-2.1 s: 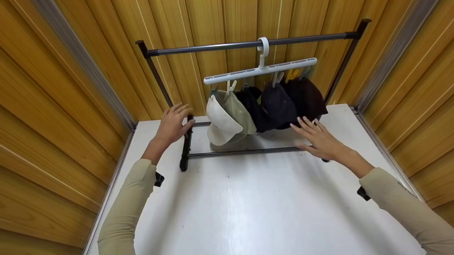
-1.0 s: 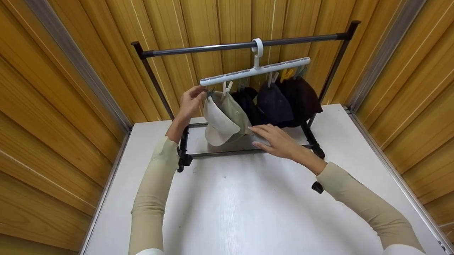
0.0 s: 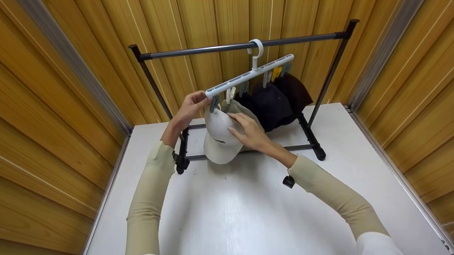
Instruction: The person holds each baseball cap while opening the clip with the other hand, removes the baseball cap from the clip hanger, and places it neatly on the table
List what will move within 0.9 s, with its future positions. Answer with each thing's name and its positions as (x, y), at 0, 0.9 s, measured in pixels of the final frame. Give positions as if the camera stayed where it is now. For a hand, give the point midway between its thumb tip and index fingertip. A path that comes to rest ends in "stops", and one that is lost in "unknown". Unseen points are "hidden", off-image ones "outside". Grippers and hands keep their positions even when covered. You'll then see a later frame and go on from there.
white baseball cap: (221, 135) (209, 136)
white clip hanger: (254, 73) (245, 74)
left hand: (216, 100) (204, 101)
right hand: (231, 123) (216, 118)

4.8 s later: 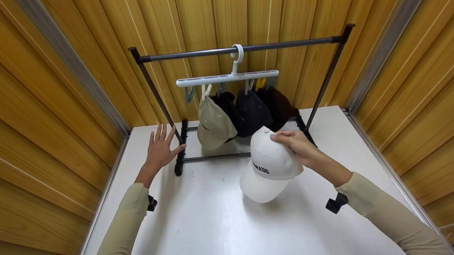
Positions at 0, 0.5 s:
white baseball cap: (270, 164) (282, 158)
right hand: (273, 139) (286, 138)

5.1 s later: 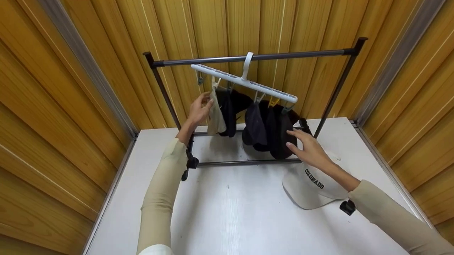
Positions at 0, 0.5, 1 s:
left hand: (215, 99) (217, 87) (216, 87)
right hand: (292, 140) (282, 141) (274, 142)

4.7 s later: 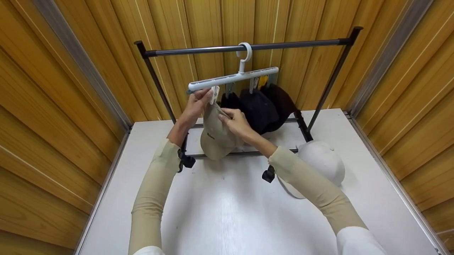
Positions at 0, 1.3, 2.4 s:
khaki baseball cap: (219, 132) (239, 155) (269, 157)
left hand: (218, 90) (214, 97) (193, 113)
right hand: (221, 115) (238, 131) (273, 131)

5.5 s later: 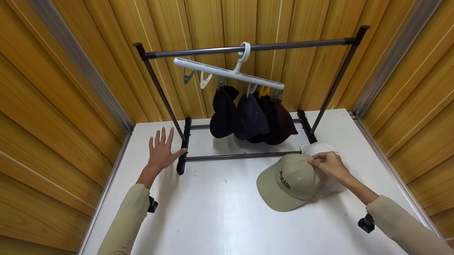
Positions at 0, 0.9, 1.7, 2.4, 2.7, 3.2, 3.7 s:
left hand: (182, 141) (181, 141) (197, 131) (218, 105) (220, 92) (221, 78) (224, 79)
right hand: (313, 162) (320, 161) (321, 159) (303, 146) (288, 142) (262, 128) (250, 119)

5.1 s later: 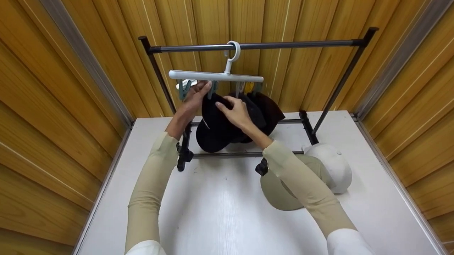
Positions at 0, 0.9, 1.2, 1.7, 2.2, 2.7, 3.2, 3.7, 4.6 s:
black baseball cap with small white logo: (218, 124) (223, 133) (226, 138) (229, 148) (244, 157) (268, 164) (270, 170) (268, 174) (271, 180)
left hand: (216, 84) (212, 87) (213, 84) (211, 87) (203, 103) (184, 121) (179, 133) (179, 138) (181, 144)
right hand: (221, 104) (221, 110) (223, 116) (227, 124) (246, 129) (270, 136) (270, 145) (271, 152) (287, 165)

